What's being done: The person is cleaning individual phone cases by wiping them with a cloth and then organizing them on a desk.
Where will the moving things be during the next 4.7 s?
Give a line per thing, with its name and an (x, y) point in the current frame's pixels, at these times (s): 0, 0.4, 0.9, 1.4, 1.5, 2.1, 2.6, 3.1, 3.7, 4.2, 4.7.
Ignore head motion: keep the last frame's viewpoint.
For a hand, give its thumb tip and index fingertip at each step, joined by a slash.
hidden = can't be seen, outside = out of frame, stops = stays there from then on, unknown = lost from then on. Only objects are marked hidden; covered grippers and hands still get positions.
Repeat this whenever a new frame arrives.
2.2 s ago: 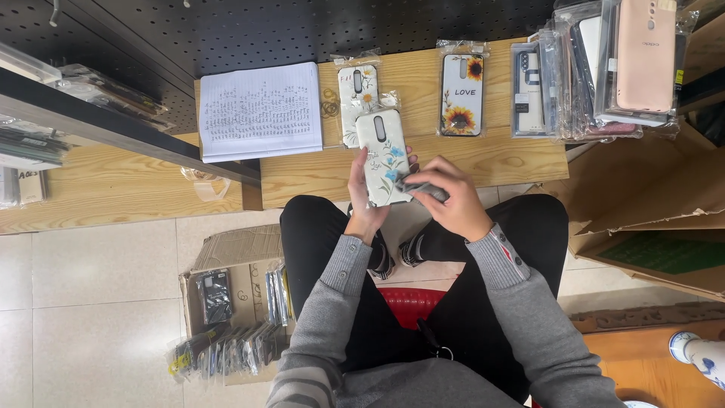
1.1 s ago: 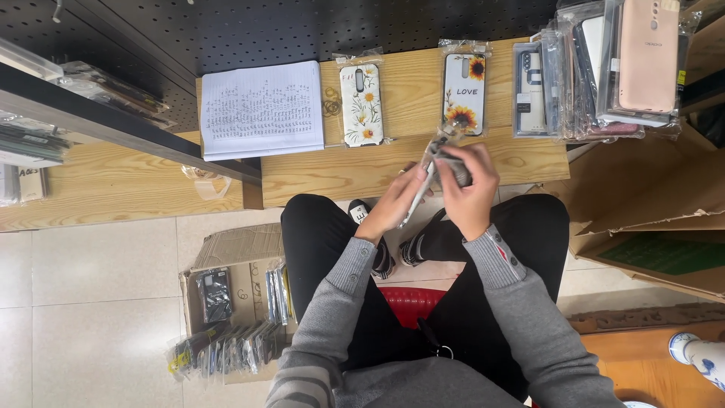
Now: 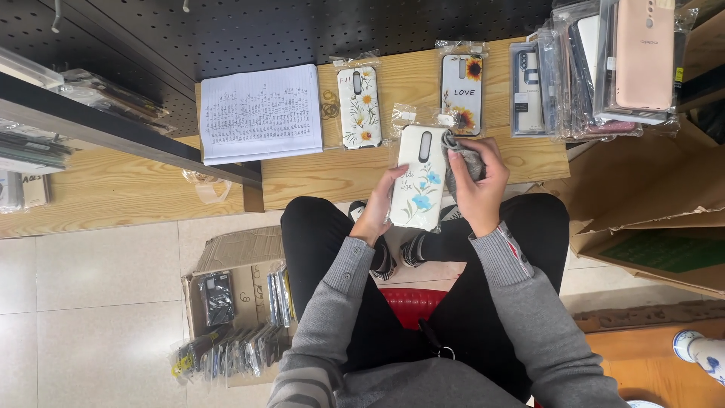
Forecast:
white phone case with blue flowers: (419, 177) (387, 160) (414, 167) (427, 189) (424, 184) (423, 176) (397, 163) (386, 155) (464, 87) (468, 92) (461, 96)
gray cleaning cloth: (464, 161) (428, 188) (423, 184) (459, 162) (453, 166) (447, 170) (429, 178) (428, 173) hidden hidden (413, 189)
left hand: (400, 167)/(414, 168) (373, 153)/(386, 146) (402, 163)/(414, 146) (424, 176)/(443, 195) (420, 172)/(443, 191) (418, 176)/(431, 175) (375, 155)/(402, 149) (367, 152)/(394, 134) (488, 96)/(453, 54) (487, 84)/(452, 45) (382, 119)/(332, 99)
right hand: (454, 151)/(455, 144) (412, 185)/(412, 177) (409, 182)/(407, 173) (447, 151)/(449, 143) (438, 159)/(438, 151) (441, 162)/(435, 152) (420, 175)/(416, 166) (420, 171)/(418, 161) (417, 196)/(421, 195) (417, 190)/(415, 185) (409, 193)/(409, 186)

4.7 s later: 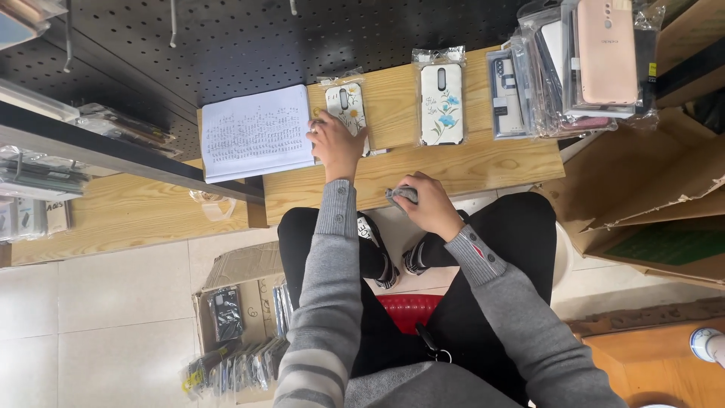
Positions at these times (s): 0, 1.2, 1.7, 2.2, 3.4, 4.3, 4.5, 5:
white phone case with yellow daisies: (348, 118) (345, 118) (366, 150) (401, 177) (403, 182) (402, 187) (395, 174) (387, 161)
gray cleaning cloth: (402, 195) (406, 188) (411, 179) (438, 161) (444, 161) (438, 162) (404, 182) (397, 190)
left hand: (369, 131)/(321, 115) (351, 123)/(342, 118) (344, 140)/(367, 136) (388, 162)/(392, 160) (391, 161)/(411, 172) (375, 152)/(426, 166) (363, 142)/(389, 144) (357, 145)/(393, 146)
right hand: (398, 199)/(398, 192) (400, 188)/(397, 181) (404, 177)/(400, 169) (429, 153)/(427, 146) (433, 151)/(433, 145) (428, 153)/(424, 146) (396, 181)/(387, 173) (393, 188)/(381, 182)

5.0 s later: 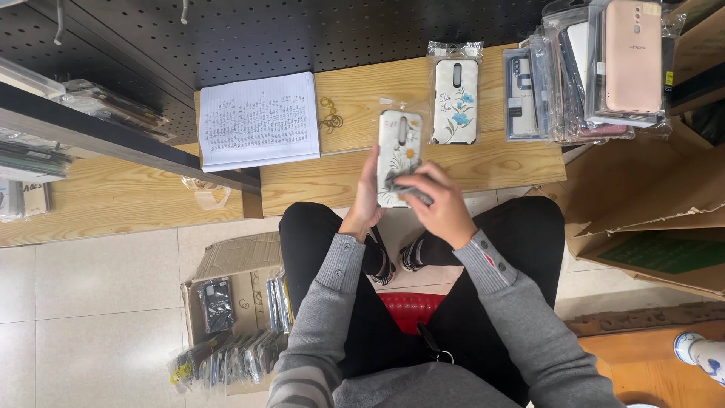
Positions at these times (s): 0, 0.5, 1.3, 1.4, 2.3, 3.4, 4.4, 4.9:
white phone case with yellow daisies: (399, 158) (397, 156) (363, 119) stops
gray cleaning cloth: (410, 189) (451, 156) (417, 161) (422, 171) (422, 162) (414, 181) (429, 186) (403, 166)
left hand: (369, 139)/(404, 142) (382, 138)/(392, 140) (362, 120)/(338, 101) (366, 113)/(353, 97) (386, 149)/(380, 152) (401, 166)/(400, 144) (421, 189)/(432, 170) (389, 147)/(396, 137)
right hand: (406, 187)/(394, 180) (455, 148)/(458, 143) (442, 160)/(432, 144) (444, 161)/(435, 146) (454, 149)/(452, 149) (412, 179)/(407, 166) (446, 172)/(432, 166) (427, 159)/(427, 149)

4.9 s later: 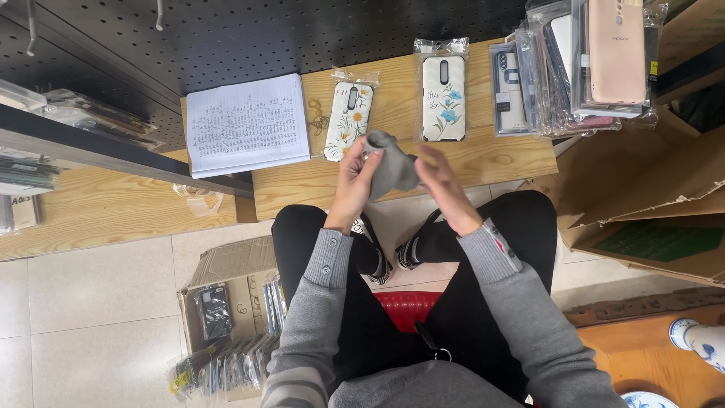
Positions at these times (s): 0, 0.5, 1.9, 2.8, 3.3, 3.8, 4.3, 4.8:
gray cleaning cloth: (392, 165) (404, 173) (416, 176) (415, 157) (418, 157) (425, 161) stops
left hand: (378, 147)/(384, 136) (369, 133)/(374, 134) (382, 158)/(382, 136) (395, 158)/(391, 149) (402, 161)/(416, 138) (422, 174)/(412, 174) (368, 145)/(356, 130) (357, 165)/(327, 136)
right hand: (415, 157)/(416, 147) (411, 164)/(406, 160) (426, 163)/(425, 144) (427, 154)/(435, 144) (402, 172)/(416, 135) (438, 147)/(430, 135) (438, 144)/(434, 135) (433, 151)/(429, 144)

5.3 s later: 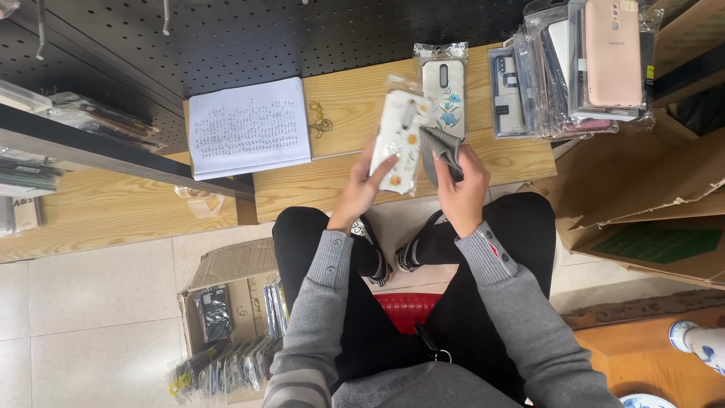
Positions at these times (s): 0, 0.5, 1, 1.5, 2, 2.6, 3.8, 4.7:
white phone case with yellow daisies: (399, 142) (390, 135) (407, 152) (406, 148) (410, 154) (419, 158) (406, 150) (407, 154)
gray cleaning cloth: (441, 154) (401, 175) (440, 153) (428, 157) (433, 156) (420, 165) (433, 154) (447, 159)
left hand: (406, 156)/(394, 133) (363, 141)/(366, 135) (381, 154)/(383, 149) (383, 150)/(384, 141) (387, 147)/(401, 146) (395, 169)/(410, 161) (398, 156)/(392, 135) (392, 157)/(403, 152)
right hand: (439, 150)/(443, 161) (417, 178)/(409, 177) (449, 159)/(445, 157) (445, 164)/(435, 159) (445, 161)/(438, 159) (434, 166)/(418, 150) (447, 159)/(438, 153) (460, 162)/(450, 163)

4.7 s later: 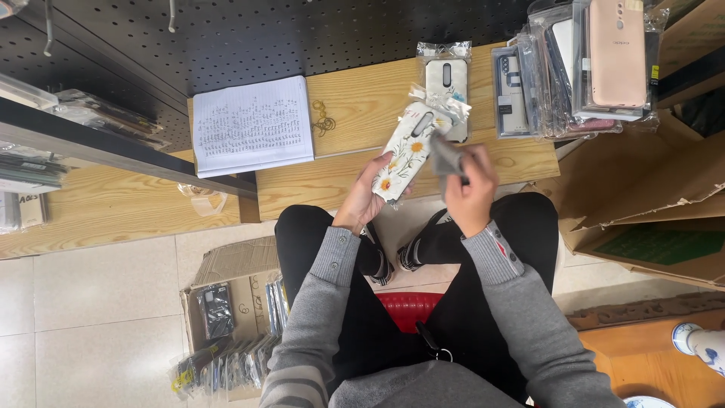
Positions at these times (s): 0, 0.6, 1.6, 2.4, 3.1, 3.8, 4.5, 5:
white phone case with yellow daisies: (408, 153) (419, 155) (421, 163) (410, 146) (388, 136) (391, 138) (413, 152) (420, 160)
gray cleaning cloth: (447, 158) (457, 146) (438, 155) (413, 171) (410, 171) (405, 173) (426, 159) (432, 161)
left hand: (392, 155)/(404, 150) (420, 175)/(406, 141) (424, 187)/(425, 154) (392, 158)/(408, 139) (390, 144)/(386, 130) (388, 148)/(386, 134) (405, 159)/(399, 147) (397, 159)/(400, 157)
right hand: (460, 160)/(450, 162) (470, 154)/(461, 152) (451, 156)/(445, 162) (428, 169)/(410, 163) (428, 171)/(406, 162) (428, 179)/(399, 164) (436, 160)/(421, 144) (438, 160)/(426, 146)

